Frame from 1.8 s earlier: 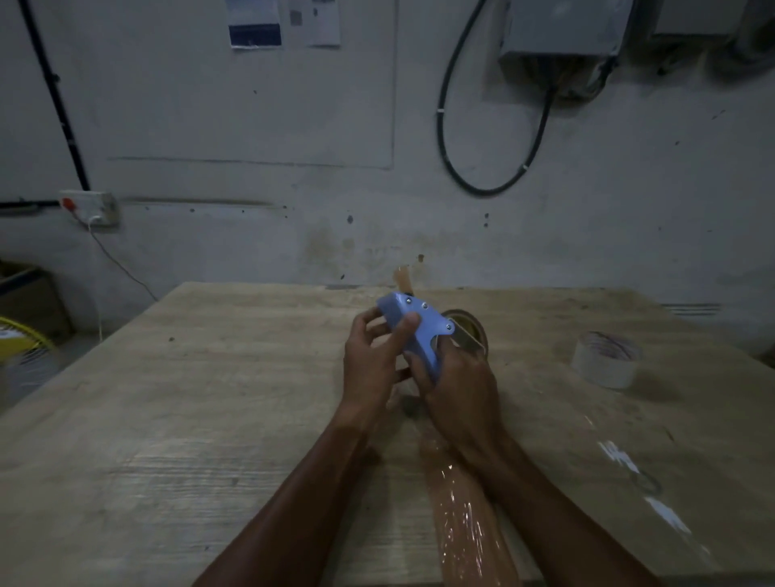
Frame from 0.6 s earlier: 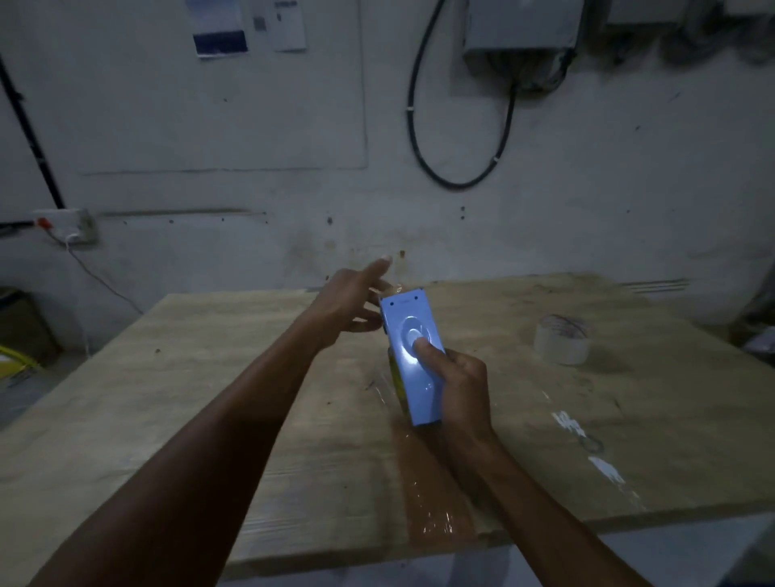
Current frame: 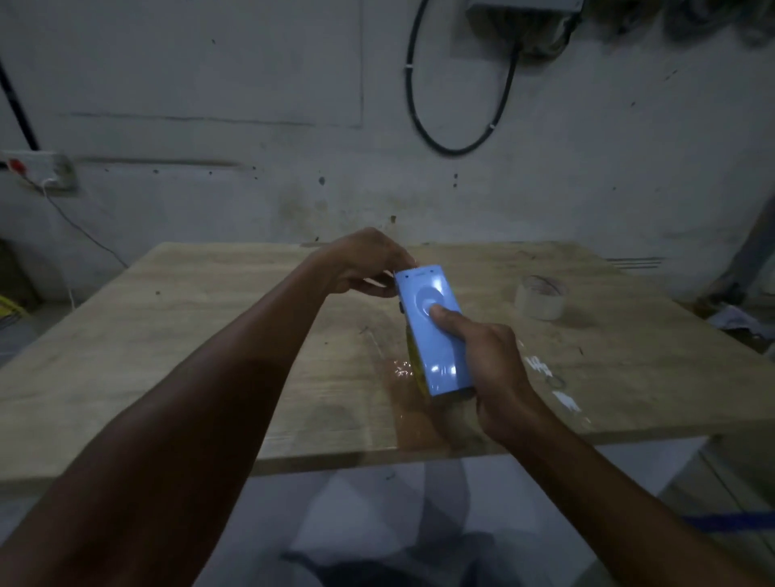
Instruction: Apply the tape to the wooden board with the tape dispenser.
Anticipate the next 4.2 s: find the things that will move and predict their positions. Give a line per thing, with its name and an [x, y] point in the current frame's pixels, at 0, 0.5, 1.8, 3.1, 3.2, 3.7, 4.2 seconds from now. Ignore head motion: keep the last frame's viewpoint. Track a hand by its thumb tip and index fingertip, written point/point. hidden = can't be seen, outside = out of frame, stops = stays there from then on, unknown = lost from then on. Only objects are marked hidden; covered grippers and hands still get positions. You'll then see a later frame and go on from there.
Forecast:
blue tape dispenser with brown tape roll: [434, 332] [440, 415] [438, 443] [441, 460] [444, 474] [449, 498] [449, 503]
left hand: [404, 273]/[417, 276] [411, 341]/[410, 347] [439, 350]/[434, 332] [452, 355]/[458, 338] [451, 355]/[457, 339] [476, 374]/[468, 350] [473, 374]/[467, 350]
right hand: [426, 311]/[424, 333] [426, 376]/[419, 391] [420, 393]/[419, 410] [422, 413]/[426, 434] [427, 427]/[426, 456] [423, 444]/[425, 488] [424, 450]/[423, 490]

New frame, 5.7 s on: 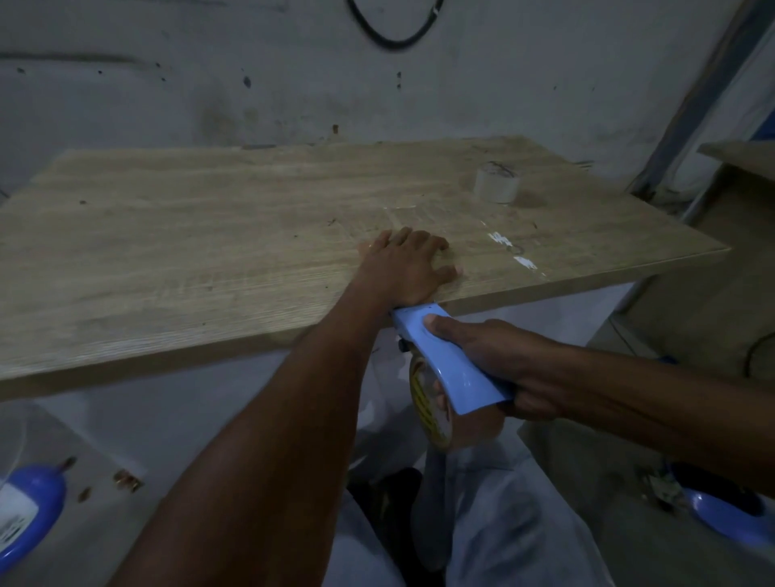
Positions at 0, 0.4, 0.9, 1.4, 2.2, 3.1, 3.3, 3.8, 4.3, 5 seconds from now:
blue tape dispenser with brown tape roll: [451, 372] [450, 373] [455, 370] [441, 406] [484, 349] [414, 181] [403, 175] [401, 180] [400, 180] [398, 173]
left hand: [459, 265]/[443, 243] [460, 271]/[443, 244] [459, 270]/[443, 237] [461, 270]/[443, 238] [460, 271]/[443, 241] [364, 205]/[355, 194] [363, 197]/[357, 184] [354, 198]/[343, 184] [354, 201]/[344, 192] [349, 205]/[340, 201]
right hand: [421, 319]/[423, 357] [421, 320]/[429, 364] [430, 313]/[441, 358] [425, 355]/[425, 386] [457, 306]/[462, 339] [407, 189]/[423, 190] [405, 193]/[421, 193] [397, 203]/[411, 195] [402, 199]/[410, 193] [396, 196]/[408, 193]

